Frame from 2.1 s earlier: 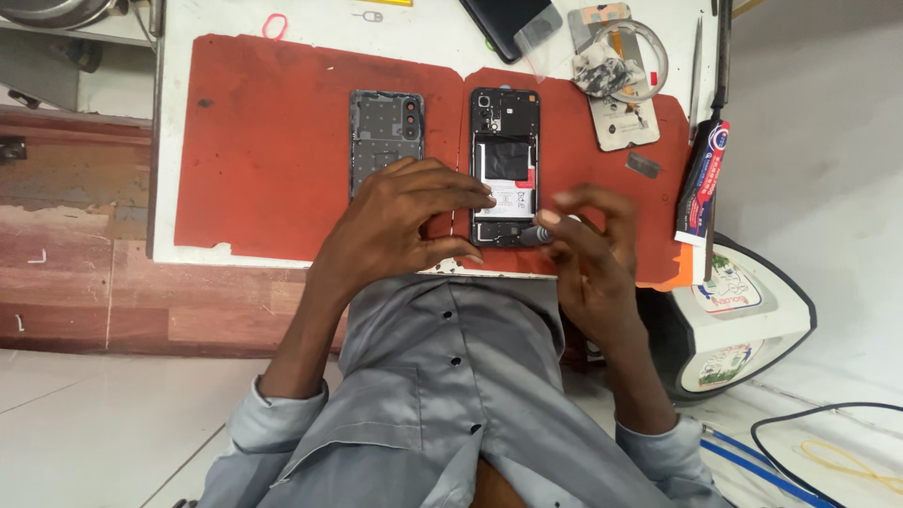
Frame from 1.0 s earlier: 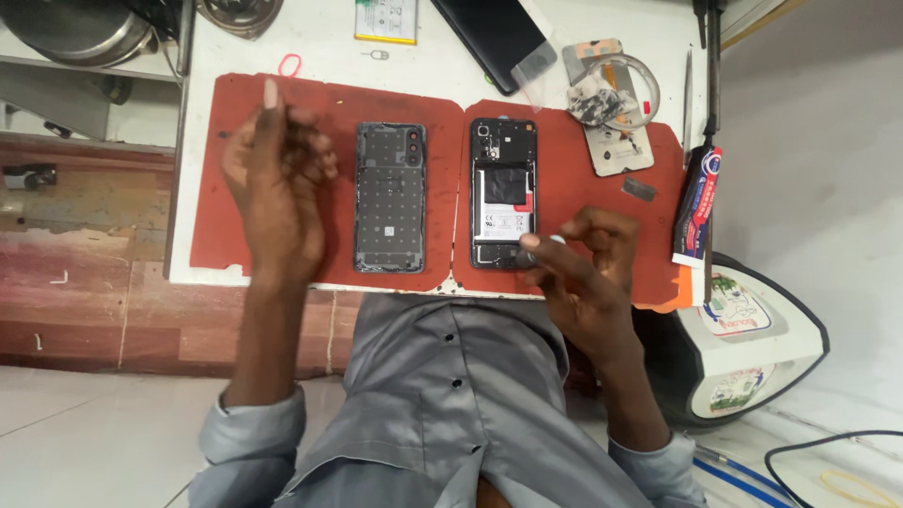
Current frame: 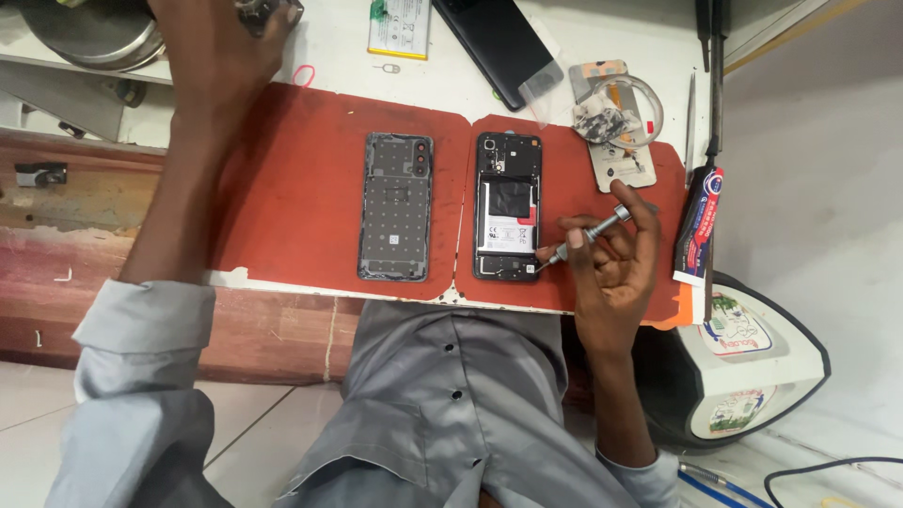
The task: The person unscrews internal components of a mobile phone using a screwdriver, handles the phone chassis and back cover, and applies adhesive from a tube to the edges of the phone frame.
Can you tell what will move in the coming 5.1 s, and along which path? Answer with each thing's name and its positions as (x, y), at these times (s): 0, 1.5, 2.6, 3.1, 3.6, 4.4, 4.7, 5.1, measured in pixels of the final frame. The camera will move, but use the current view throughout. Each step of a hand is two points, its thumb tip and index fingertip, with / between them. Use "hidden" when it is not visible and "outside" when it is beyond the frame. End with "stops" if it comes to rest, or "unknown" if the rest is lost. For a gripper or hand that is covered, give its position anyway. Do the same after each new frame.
silver precision screwdriver: (586, 237) (586, 205) (618, 221) (541, 235) stops
right hand: (571, 223)/(620, 170) (586, 213)/(664, 161) (611, 218)/(690, 181) (530, 239)/(582, 179) (523, 241)/(570, 183) stops

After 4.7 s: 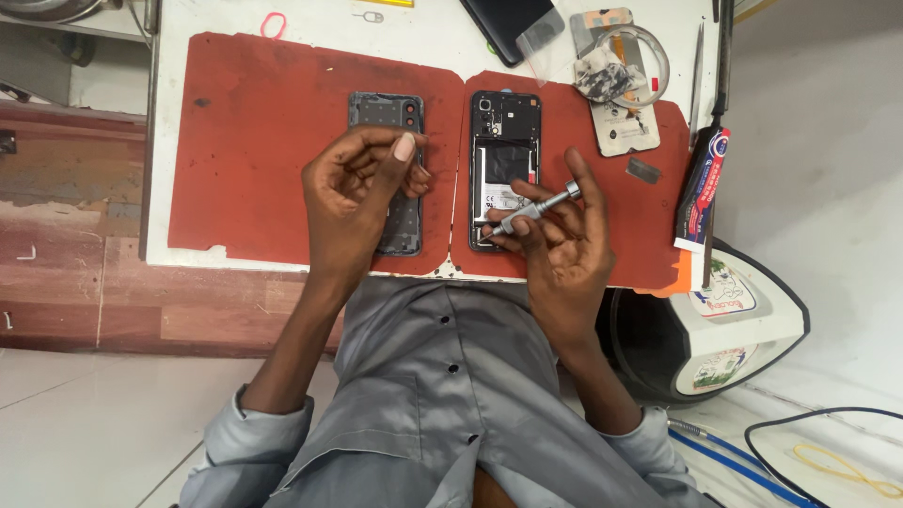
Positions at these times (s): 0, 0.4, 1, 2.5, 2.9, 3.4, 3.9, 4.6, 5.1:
silver precision screwdriver: (533, 210) (535, 211) (532, 217) (482, 244) (486, 239) hidden hidden (509, 233) (517, 226)
left hand: (404, 144)/(417, 144) (422, 156)/(431, 151) (470, 250)/(466, 236) (467, 255)/(461, 237) (448, 214)/(456, 204) (359, 147)/(366, 124) (275, 58)/(278, 46) outside unknown
right hand: (522, 216)/(573, 153) (521, 215)/(578, 153) (523, 225)/(577, 160) (493, 249)/(481, 224) (512, 245)/(491, 222) (511, 250)/(482, 232) (506, 255)/(477, 240) (504, 247)/(522, 200) (516, 238)/(544, 178)

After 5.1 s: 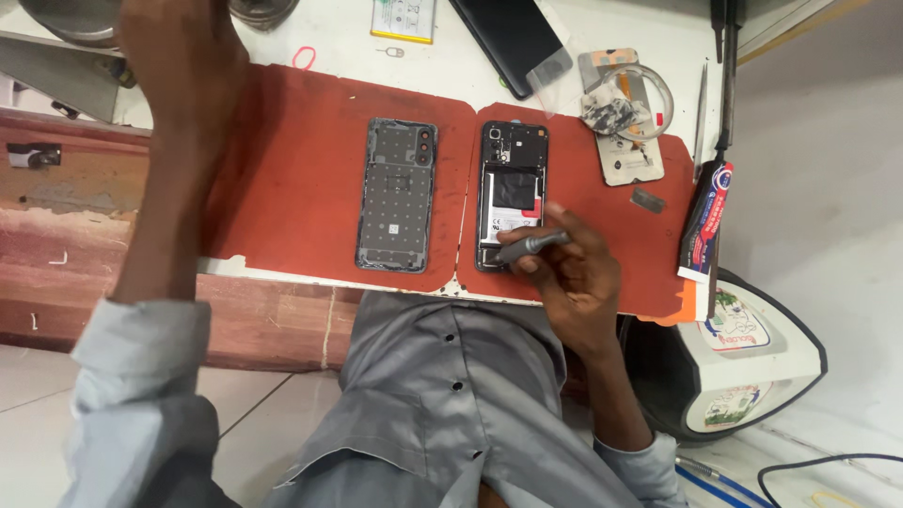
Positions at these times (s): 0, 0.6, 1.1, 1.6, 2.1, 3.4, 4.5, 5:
silver precision screwdriver: (528, 246) (582, 207) (583, 213) (586, 220) (577, 200) (591, 181) stops
right hand: (526, 256)/(555, 201) (582, 218)/(677, 164) (582, 224)/(679, 176) (582, 227)/(678, 184) (586, 216)/(647, 152) (598, 186)/(645, 143) stops

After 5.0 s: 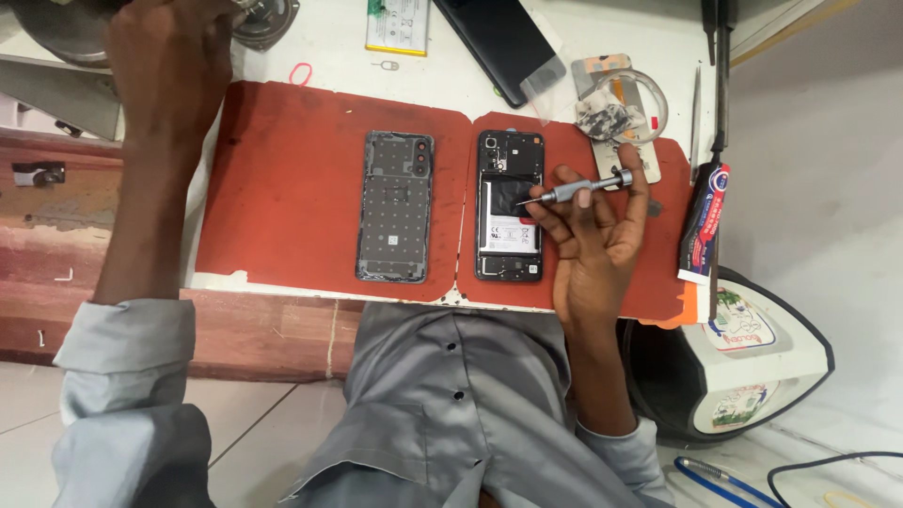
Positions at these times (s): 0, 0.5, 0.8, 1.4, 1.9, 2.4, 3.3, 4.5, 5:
silver precision screwdriver: (578, 189) (583, 186) (607, 211) (614, 225) (619, 236) (618, 270) (596, 266) (568, 270) (563, 273)
left hand: (213, 24)/(217, 13) (299, 75)/(310, 58) (476, 218)/(487, 209) (488, 233)/(497, 220) (499, 245)/(501, 223) (505, 247)/(507, 222) (487, 239)/(483, 224) (467, 220)/(461, 208) (439, 226)/(376, 139)
right hand: (584, 194)/(627, 148) (597, 186)/(642, 139) (620, 228)/(703, 167) (624, 244)/(713, 192) (625, 247)/(733, 206) (619, 258)/(769, 253) (602, 268)/(640, 233) (592, 278)/(571, 251) (583, 279)/(565, 251)

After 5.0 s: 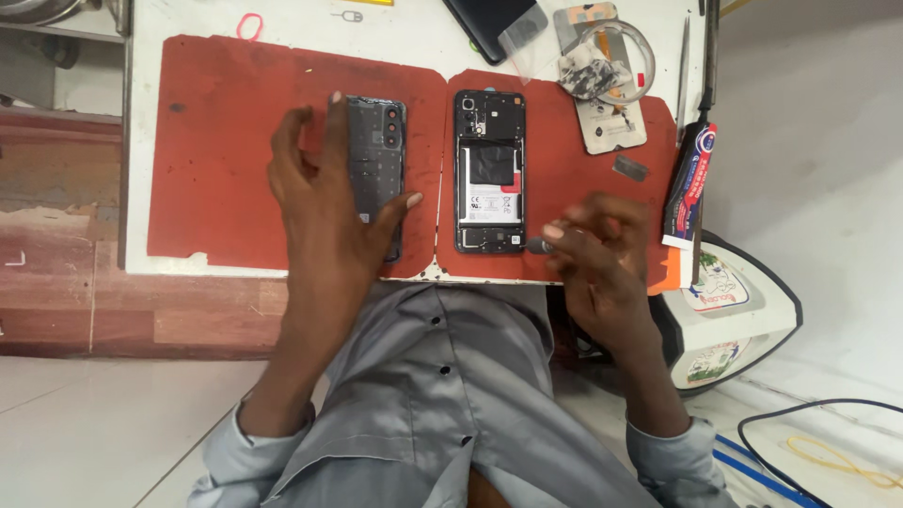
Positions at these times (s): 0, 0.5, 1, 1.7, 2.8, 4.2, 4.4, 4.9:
silver precision screwdriver: (545, 244) (536, 246) (574, 212) hidden (572, 181) stops
dark phone back cover: (374, 172) (360, 160) (364, 177) (380, 178) (320, 174) (354, 124) (364, 138) (397, 153)
blue and red adhesive tube: (690, 183) (690, 183) (690, 183) (690, 183) (687, 168) (661, 178) (665, 176) (641, 188)
small black tube cap: (705, 102) (705, 102) (705, 102) (705, 102) (705, 102) (604, 110) (618, 116) (496, 143)
left hand: (413, 199)/(338, 104) (396, 173)/(329, 78) (314, 146)/(380, 128) (331, 140)/(428, 125) (268, 143)/(382, 133) (329, 103)/(377, 102) (349, 113)/(390, 105) (404, 142)/(425, 75)
right hand: (566, 250)/(547, 222) (547, 239)/(539, 216) (560, 218)/(591, 161) (509, 168)/(526, 145) (650, 173)/(724, 145) (662, 191)/(679, 172) (694, 203)/(681, 162) (676, 174)/(639, 181)

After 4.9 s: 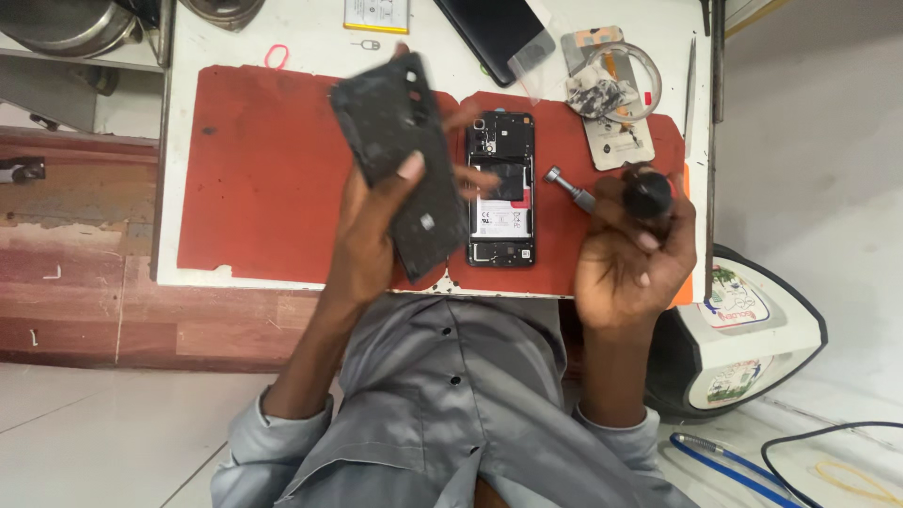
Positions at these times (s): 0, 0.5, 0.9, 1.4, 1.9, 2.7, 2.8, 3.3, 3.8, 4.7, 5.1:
dark phone back cover: (404, 164) (446, 208) (427, 218) (428, 269) (439, 210) (445, 236) (444, 240) (443, 244) (440, 248) (456, 230) (461, 234)
blue and red adhesive tube: (648, 198) (685, 272) (574, 216) (565, 235) (611, 219) (543, 269) (539, 275) (531, 281) (524, 288) (560, 264) (561, 264)
small black tube cap: (498, 156) (370, 185) stops
left hand: (413, 154)/(435, 91) (363, 153)/(460, 101) (533, 271)/(452, 146) (499, 276)/(462, 208) (471, 271)/(464, 133) (345, 208)/(469, 127) (348, 209)/(471, 131) (357, 218)/(465, 137) (368, 221)/(473, 142) (391, 248)/(445, 160) (422, 278)/(390, 213)
right hand: (686, 184)/(647, 191) (808, 222)/(629, 189) (674, 184)/(551, 174) (640, 189)/(563, 212) (728, 224)/(573, 195) (633, 307)/(541, 197) (626, 314)/(534, 204) (605, 322)/(529, 209) (597, 325)/(533, 210) (616, 304)/(564, 203) (624, 298)/(562, 198)

